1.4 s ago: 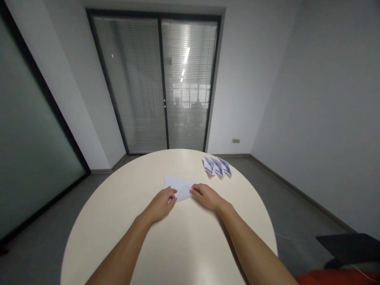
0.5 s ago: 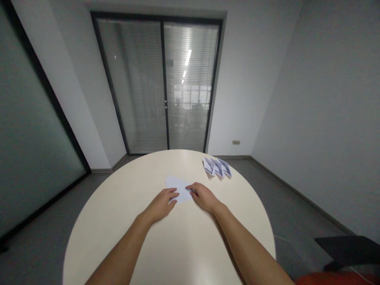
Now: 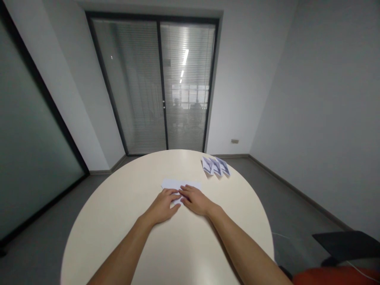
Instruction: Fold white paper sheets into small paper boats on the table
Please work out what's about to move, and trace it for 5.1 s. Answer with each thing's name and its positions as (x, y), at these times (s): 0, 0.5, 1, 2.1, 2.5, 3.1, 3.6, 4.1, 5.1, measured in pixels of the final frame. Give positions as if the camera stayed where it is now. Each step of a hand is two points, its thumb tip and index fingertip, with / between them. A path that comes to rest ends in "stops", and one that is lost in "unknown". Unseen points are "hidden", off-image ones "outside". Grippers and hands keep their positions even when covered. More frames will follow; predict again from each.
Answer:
white paper sheet: (179, 189) (179, 192) (179, 192) (178, 198) (179, 197) (179, 198) (180, 200) (181, 199) (178, 196)
left hand: (178, 205)/(183, 197) (175, 205)/(179, 198) (172, 206)/(180, 202) (180, 210)/(180, 197) (178, 208)/(180, 197) (173, 210)/(181, 198) (175, 217)/(186, 204) (178, 212)/(184, 198) (176, 199)/(177, 196)
right hand: (182, 199)/(177, 192) (185, 197)/(183, 189) (188, 195)/(188, 186) (182, 215)/(179, 197) (181, 208)/(179, 196) (183, 196)/(184, 196) (185, 195)/(179, 192) (184, 194)/(181, 192) (182, 199)/(181, 196)

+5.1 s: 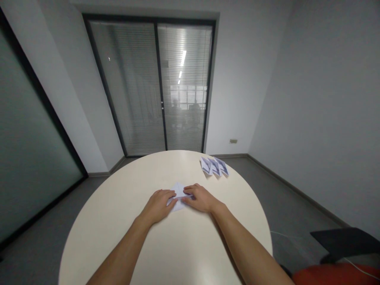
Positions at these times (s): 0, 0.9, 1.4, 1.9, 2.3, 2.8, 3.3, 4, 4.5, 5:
left hand: (177, 200)/(178, 197) (169, 196)/(172, 195) (165, 196)/(169, 194) (163, 196)/(167, 194) (161, 195)/(165, 191) (182, 208)/(182, 195) (182, 207)/(183, 197) (180, 203)/(181, 195) (181, 206)/(181, 198) (181, 203)/(181, 198)
right hand: (183, 199)/(182, 196) (189, 194)/(184, 188) (194, 194)/(185, 189) (196, 192)/(187, 191) (197, 192)/(189, 190) (197, 190)/(191, 189) (188, 192)/(183, 190) (184, 200)/(182, 195) (185, 198)/(182, 188) (185, 199)/(182, 187)

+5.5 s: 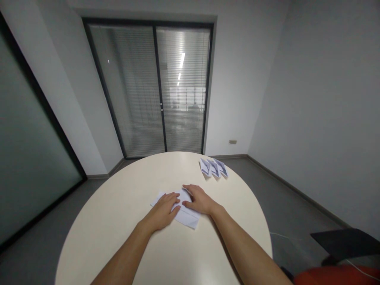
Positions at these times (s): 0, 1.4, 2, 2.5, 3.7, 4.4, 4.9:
white paper sheet: (180, 206) (178, 195) (178, 191) (178, 188) (180, 197) (179, 200) (181, 201)
left hand: (179, 207)/(181, 203) (175, 208)/(179, 206) (170, 193)/(171, 194) (166, 193)/(167, 191) (165, 198)/(164, 192) (175, 203)/(179, 195) (174, 203)/(178, 196)
right hand: (185, 204)/(182, 187) (186, 201)/(186, 202) (190, 191)/(187, 190) (191, 187)/(189, 188) (196, 192)/(192, 184) (181, 206)/(177, 194) (186, 199)/(186, 187)

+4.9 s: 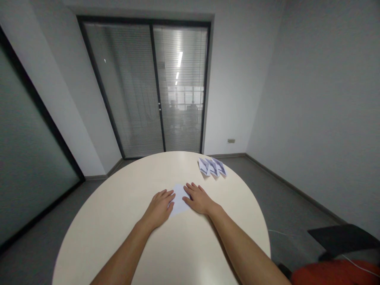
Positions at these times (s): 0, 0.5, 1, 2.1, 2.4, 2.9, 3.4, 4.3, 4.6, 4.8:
left hand: (173, 202)/(176, 195) (164, 199)/(165, 193) (162, 201)/(160, 200) (164, 204)/(163, 200) (165, 204)/(162, 202) (165, 204)/(163, 202) (164, 202)/(166, 204) (167, 201)/(167, 206) (172, 204)/(169, 204) (173, 206)/(170, 201)
right hand: (184, 198)/(184, 187) (191, 193)/(189, 186) (193, 193)/(196, 188) (194, 193)/(197, 190) (194, 193)/(196, 193) (194, 193)/(197, 193) (196, 193)/(196, 195) (196, 191)/(196, 193) stops

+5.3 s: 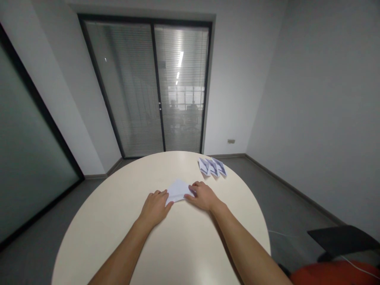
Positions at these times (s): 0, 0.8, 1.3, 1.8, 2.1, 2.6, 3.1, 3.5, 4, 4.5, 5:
white paper sheet: (179, 191) (179, 189) (179, 191) (179, 191) (179, 191) (182, 189) (181, 188) (178, 190) (176, 194) (177, 198) (178, 201)
left hand: (172, 201)/(171, 197) (170, 197)/(166, 198) (164, 196)/(165, 196) (164, 198)/(164, 195) (163, 198)/(162, 194) (164, 197)/(163, 191) (173, 201)/(175, 196) (172, 200)/(173, 196) (171, 199)/(169, 195) (173, 202)/(173, 197) (176, 204)/(176, 202)
right hand: (186, 196)/(190, 193) (193, 192)/(192, 179) (195, 189)/(196, 178) (196, 190)/(197, 178) (197, 190)/(197, 179) (176, 212)/(172, 198) (177, 213)/(175, 194) (185, 198)/(184, 191) (185, 201)/(183, 205) (184, 198)/(182, 191) (186, 196)/(183, 191)

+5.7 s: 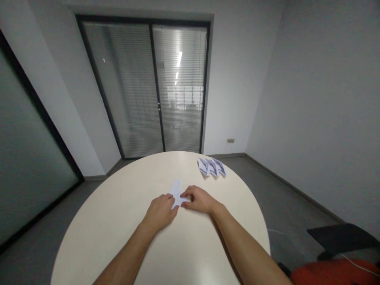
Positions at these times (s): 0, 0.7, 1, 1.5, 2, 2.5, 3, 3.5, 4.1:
white paper sheet: (178, 198) (180, 194) (180, 195) (180, 195) (179, 190) (178, 188) (179, 189) stops
left hand: (177, 206)/(176, 204) (178, 204)/(180, 201) (174, 202)/(177, 204) (174, 201)/(176, 201) (169, 196)/(170, 195) (164, 196)/(163, 193) (163, 196)/(163, 195) (162, 198)/(164, 197) (163, 198)/(164, 199)
right hand: (183, 205)/(181, 197) (185, 199)/(182, 200) (183, 201)/(183, 198) (190, 194)/(186, 194) (189, 190)/(187, 188) (193, 189)/(191, 184) (195, 189)/(193, 189) (195, 189)/(193, 190) (193, 194)/(195, 196)

